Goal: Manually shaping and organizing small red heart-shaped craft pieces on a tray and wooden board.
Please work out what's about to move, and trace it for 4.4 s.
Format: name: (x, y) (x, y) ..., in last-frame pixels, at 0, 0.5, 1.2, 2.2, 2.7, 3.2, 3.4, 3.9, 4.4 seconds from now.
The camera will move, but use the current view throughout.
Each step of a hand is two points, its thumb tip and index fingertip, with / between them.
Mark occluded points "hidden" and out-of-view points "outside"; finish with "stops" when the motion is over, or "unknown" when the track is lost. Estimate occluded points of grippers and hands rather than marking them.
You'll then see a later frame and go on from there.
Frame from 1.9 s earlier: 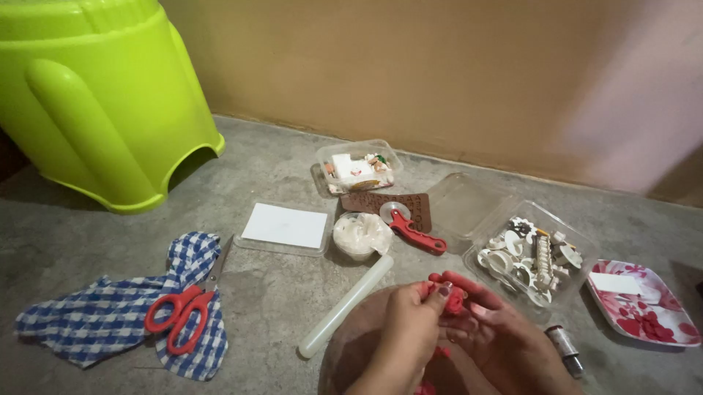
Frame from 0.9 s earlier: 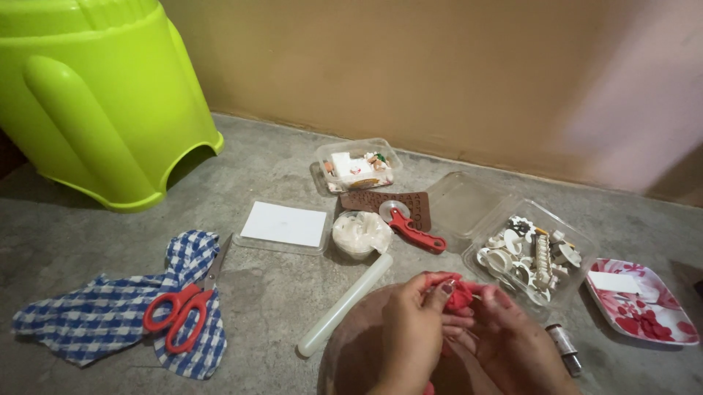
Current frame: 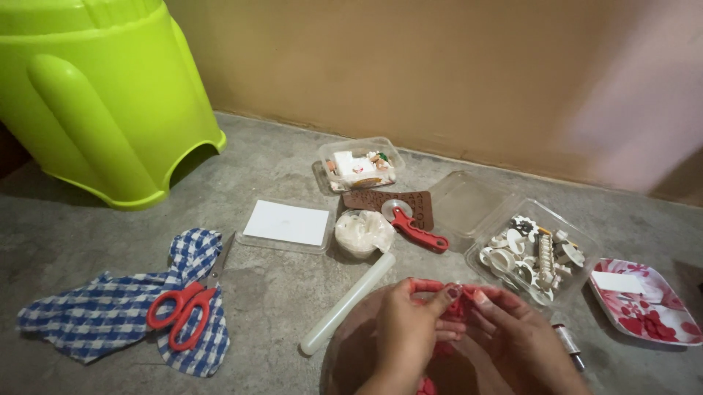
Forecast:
red dough ball: (458, 302) (451, 302) (473, 298) (469, 295) (427, 318) hidden hidden hidden hidden
left hand: (450, 286)/(443, 289) (462, 302)/(456, 310) (466, 289)/(474, 297) (459, 278)/(480, 287) (407, 261)/(454, 267) (422, 259)/(449, 248) (426, 259)/(470, 256) (452, 260)/(508, 254) (452, 292)/(495, 253)
right hand: (486, 299)/(475, 290) (463, 314)/(454, 294) (481, 300)/(468, 283) (480, 299)/(469, 273) (453, 325)/(435, 294) (441, 325)/(435, 260) (454, 308)/(452, 252) (487, 285)/(471, 240) (479, 298)/(461, 232)

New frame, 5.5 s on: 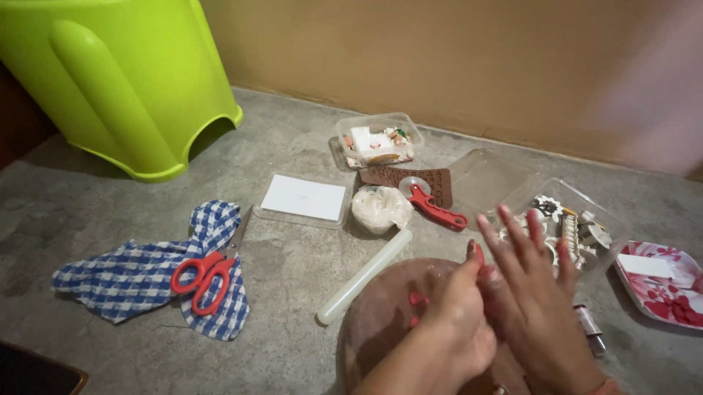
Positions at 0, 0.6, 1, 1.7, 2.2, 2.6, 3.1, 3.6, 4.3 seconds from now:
red dough ball: (487, 306) (481, 288) (450, 291) (434, 300) (437, 307) (462, 297) stops
bunch of small red hearts: (416, 308) (416, 308) (416, 308) (416, 308) (416, 308) (416, 308) (416, 308) (416, 308) (471, 330)
left hand: (476, 253)/(512, 260) (431, 265)/(430, 267) (429, 268)/(437, 278) (425, 284)/(418, 278) (423, 277)/(407, 276) (424, 288)/(421, 300) (437, 304)/(431, 311) (437, 296)/(431, 306) (419, 290)/(424, 309)
right hand: (490, 271)/(484, 221) (480, 297)/(483, 280) (473, 296)/(479, 275) (437, 327)/(436, 287) (436, 319)/(439, 301) (471, 313)/(485, 297) (433, 370)/(443, 300) (455, 341)/(460, 324) (454, 375)/(468, 316)

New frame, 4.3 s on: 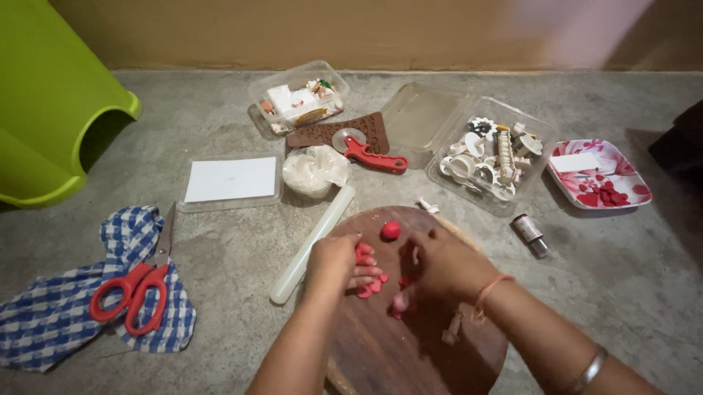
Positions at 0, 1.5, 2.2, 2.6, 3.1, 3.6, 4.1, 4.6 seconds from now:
red dough ball: (391, 230) (387, 229) (354, 167) stops
bunch of small red hearts: (369, 270) (361, 256) (332, 240) (338, 248) (355, 262) (358, 257) (358, 266) (354, 264)
left hand: (357, 235)/(366, 253) (358, 231)/(374, 242) (328, 229)/(336, 228) (334, 235)/(348, 238) (361, 237)/(371, 252) (366, 235)/(375, 251) (361, 245)/(372, 256) (361, 241)/(371, 254)
right hand: (400, 307)/(407, 247) (395, 228)/(396, 226) (357, 294)/(346, 246) (386, 281)/(386, 260) (400, 293)/(399, 280) (407, 291)/(407, 273) (406, 310)/(414, 252) (414, 282)/(413, 272)

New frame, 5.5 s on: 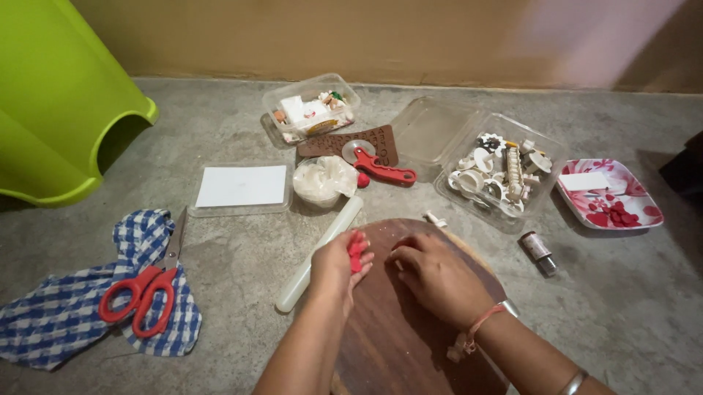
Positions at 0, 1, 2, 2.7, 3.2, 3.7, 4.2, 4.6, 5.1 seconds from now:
bunch of small red hearts: (356, 253) (509, 124) (543, 123) hidden hidden hidden (435, 275) (503, 214) (685, 130)
left hand: (350, 232)/(364, 236) (473, 86)/(501, 95) (512, 51)/(530, 40) (404, 224)/(420, 217) (404, 225)/(418, 219) (402, 234)/(415, 229) (400, 236)/(413, 231) (449, 200)/(464, 198) (702, 129)/(675, 135)
right hand: (399, 275)/(393, 260) (518, 102)/(489, 98) (528, 95)/(511, 94) (440, 294)/(443, 281) (446, 317)/(439, 290) (443, 305)/(442, 279) (432, 299)/(433, 285) (501, 186)/(488, 195) (679, 129)/(666, 123)

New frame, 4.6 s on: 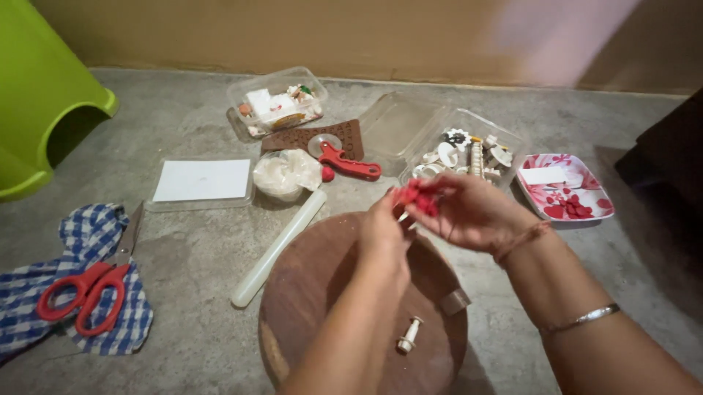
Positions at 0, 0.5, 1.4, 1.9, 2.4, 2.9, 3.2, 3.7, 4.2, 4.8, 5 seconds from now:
bunch of small red hearts: (421, 201) (581, 129) (539, 191) hidden hidden hidden (546, 209) stops
left hand: (390, 191)/(404, 190) (606, 128)/(589, 134) (617, 198)/(585, 190) (605, 196)/(596, 188) (596, 196)/(585, 190) (578, 193)/(545, 203) (546, 198)/(523, 191) (417, 191)/(405, 188) (336, 244)/(327, 223) (344, 248)/(330, 211) (344, 234)/(333, 196)
right hand: (431, 177)/(418, 186) (597, 130)/(586, 123) (569, 185)/(584, 201) (553, 197)/(574, 187) (544, 212)/(551, 208) (548, 201)/(554, 198) (547, 192)/(546, 185) (470, 178)/(471, 165) (353, 256)/(340, 216) (357, 256)/(364, 210) (358, 239)/(363, 194)

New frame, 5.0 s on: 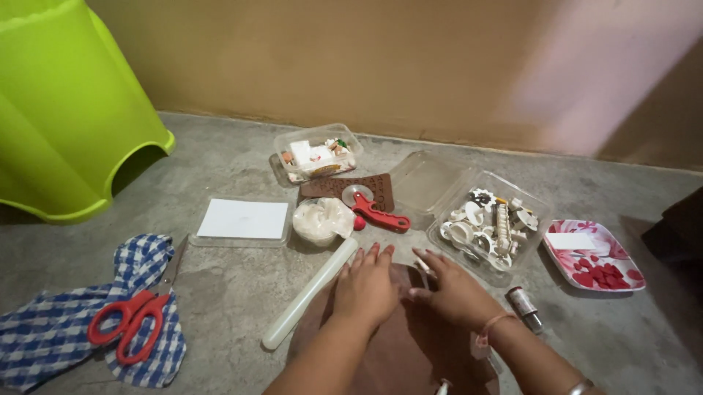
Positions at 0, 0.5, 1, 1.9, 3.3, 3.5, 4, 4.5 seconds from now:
red dough ball: (358, 223) (358, 223) (358, 223) hidden (418, 308) (410, 307) (386, 300) (391, 302)
left hand: (396, 288)/(386, 248) (406, 193)/(402, 159) (386, 178)/(380, 157) (355, 203)/(358, 194) (380, 294)/(383, 289) (390, 298)/(392, 294) (378, 290)/(379, 295) (382, 294)/(385, 297)
right hand: (411, 294)/(416, 248) (421, 183)/(422, 148) (399, 172)/(395, 165) (366, 227)/(365, 222) (428, 298)/(414, 293) (416, 297)/(406, 297) (398, 295)/(388, 291) (406, 295)/(397, 294)

